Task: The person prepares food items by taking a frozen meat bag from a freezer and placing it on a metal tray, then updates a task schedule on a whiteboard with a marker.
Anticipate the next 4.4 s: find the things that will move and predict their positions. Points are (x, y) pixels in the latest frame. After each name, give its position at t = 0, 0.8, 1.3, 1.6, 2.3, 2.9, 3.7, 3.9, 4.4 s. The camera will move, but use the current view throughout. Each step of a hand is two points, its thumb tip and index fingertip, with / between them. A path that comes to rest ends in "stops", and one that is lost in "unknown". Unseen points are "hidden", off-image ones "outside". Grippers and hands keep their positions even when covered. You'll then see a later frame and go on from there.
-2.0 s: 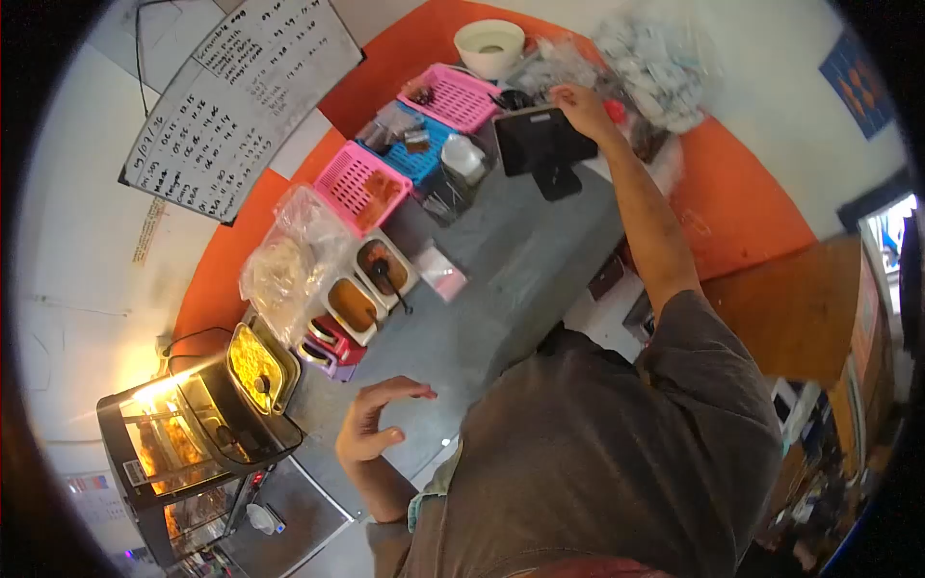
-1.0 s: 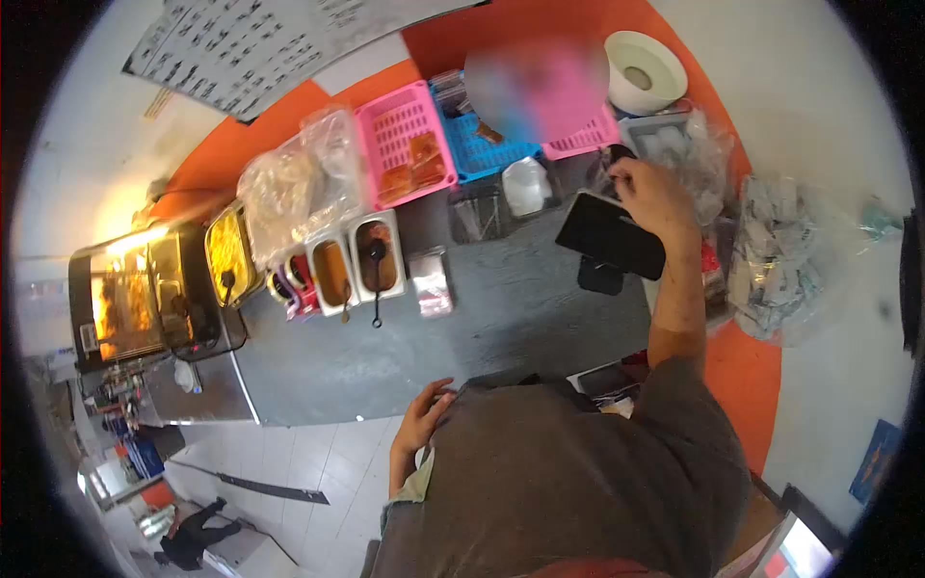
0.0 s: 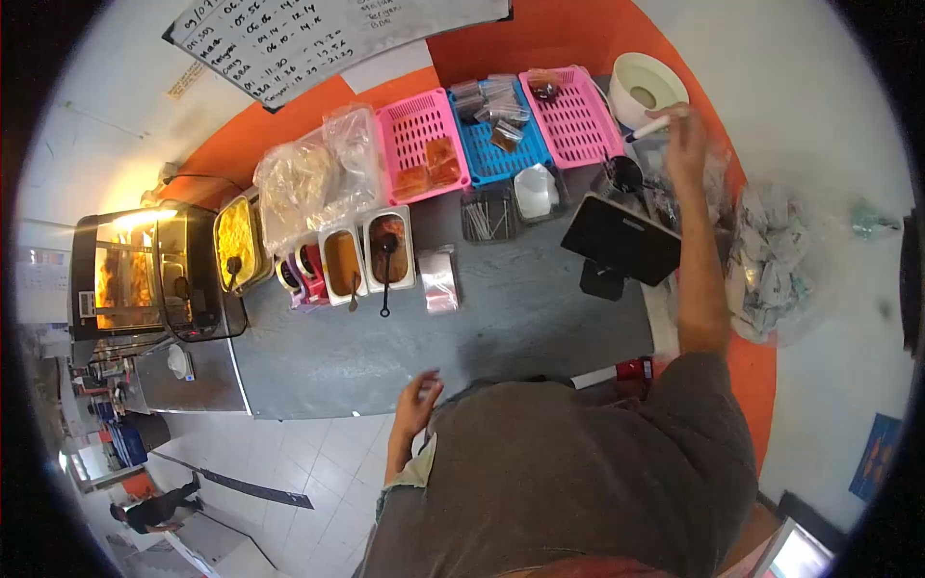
white marker: (652, 127) (622, 266) (533, 28) (520, 20) outside outside outside outside outside
black marker cap: (630, 137) (403, 374) (379, 286) (370, 241) (353, 139) stops
whiteboard with handwritten schedule: (318, 29) (318, 29) (318, 29) (318, 29) (308, 12) stops
left hand: (441, 386)/(436, 373) (416, 374)/(410, 389) (373, 304)/(401, 310) (378, 180)/(407, 173) (352, 123)/(354, 116) (353, 129)/(361, 119) (352, 126)/(362, 116) (352, 126)/(365, 115) (354, 124)/(370, 112)
right hand: (666, 121)/(657, 118) (656, 223)/(629, 196) (514, 2)/outside outside/(513, 10) outside outside outside outside outside

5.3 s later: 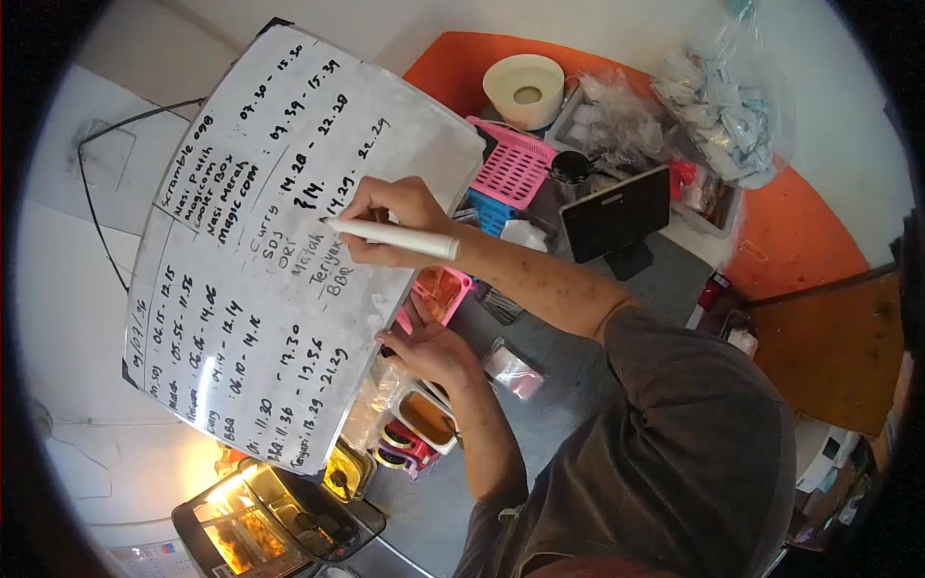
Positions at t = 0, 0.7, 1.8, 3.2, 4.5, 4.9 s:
white marker: (392, 236) (370, 141) (366, 146) (616, 329) (628, 351) (623, 357)
black marker cap: (386, 350) (385, 351) (385, 352) (377, 341) stops
whiteboard with handwritten schedule: (275, 257) (276, 265) (278, 268) (263, 234) (260, 222) (258, 223)
left hand: (374, 337)/(380, 308) (372, 339)/(372, 317) (372, 341)/(375, 322) (365, 340)/(360, 324) stops
right hand: (346, 243)/(356, 226) (321, 140)/(349, 158) (331, 142)/(352, 156) (620, 333)/(606, 320) (639, 348)/(622, 348) (631, 352)/(615, 354)

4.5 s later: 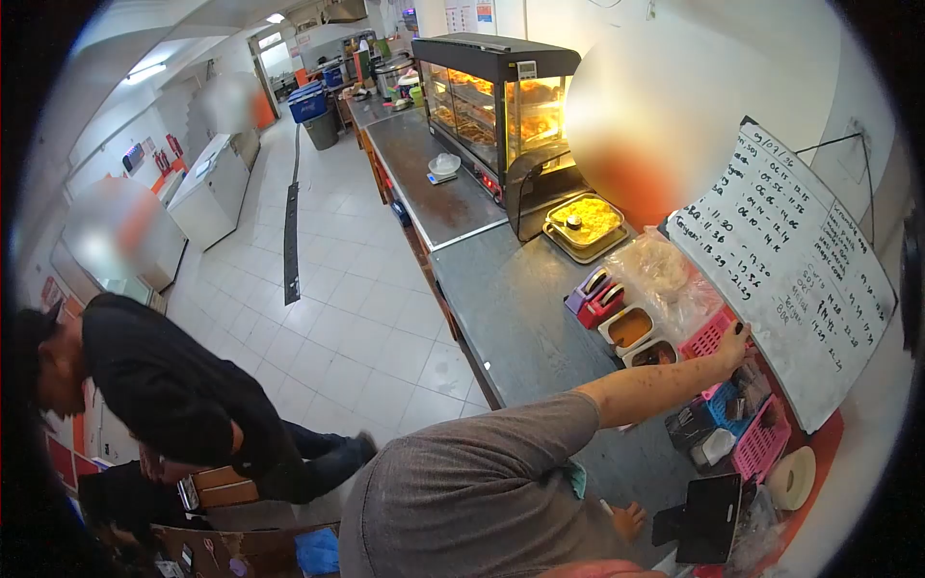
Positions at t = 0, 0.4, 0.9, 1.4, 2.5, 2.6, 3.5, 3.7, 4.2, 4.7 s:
white marker: (608, 510) (611, 504) (614, 496) (831, 395) (842, 365) (842, 375) (847, 373) (848, 376) (847, 396) (780, 468)
black marker cap: (739, 328) (739, 327) (738, 329) (731, 326) (732, 321) (732, 321) (732, 323) (733, 323) (732, 322) (749, 375)
left hand: (749, 323)/(747, 317) (748, 320)/(750, 319) (742, 320)/(742, 315) (744, 325)/(743, 322) (744, 320)/(742, 322) (745, 319)/(743, 322) (743, 320)/(742, 321) (745, 320)/(744, 322) (745, 319)/(744, 320) (760, 373)/(749, 378)
right hand: (607, 519)/(613, 506) (607, 513)/(611, 499) (616, 502)/(622, 491) (838, 362)/(837, 369) (848, 345)/(840, 357) (849, 349)/(840, 360) (854, 350)/(846, 362) (855, 353)/(847, 364) (855, 376)/(850, 379) (790, 470)/(780, 454)

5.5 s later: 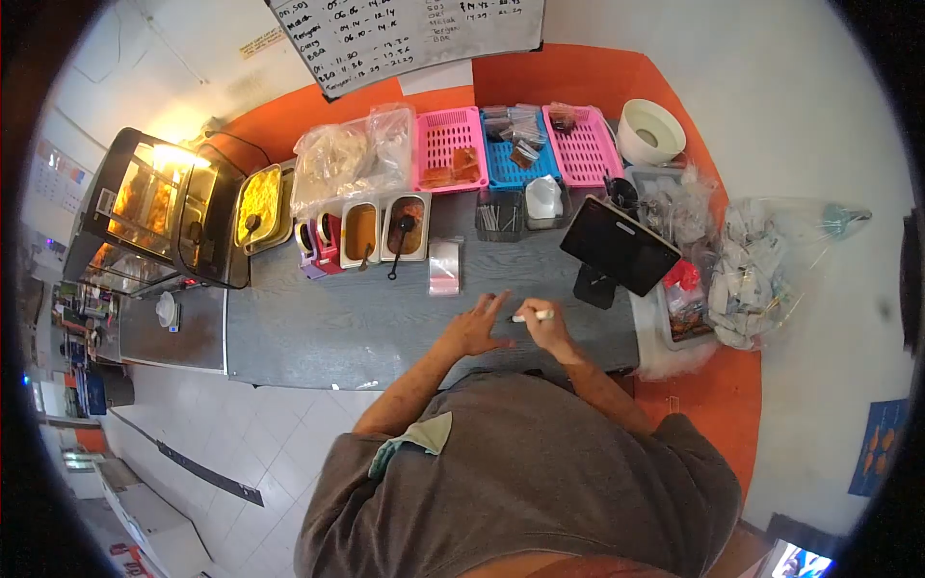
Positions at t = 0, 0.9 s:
left hand: (508, 332)/(502, 303) (478, 222)/(477, 228)
right hand: (528, 305)/(524, 314) (546, 204)/(548, 192)

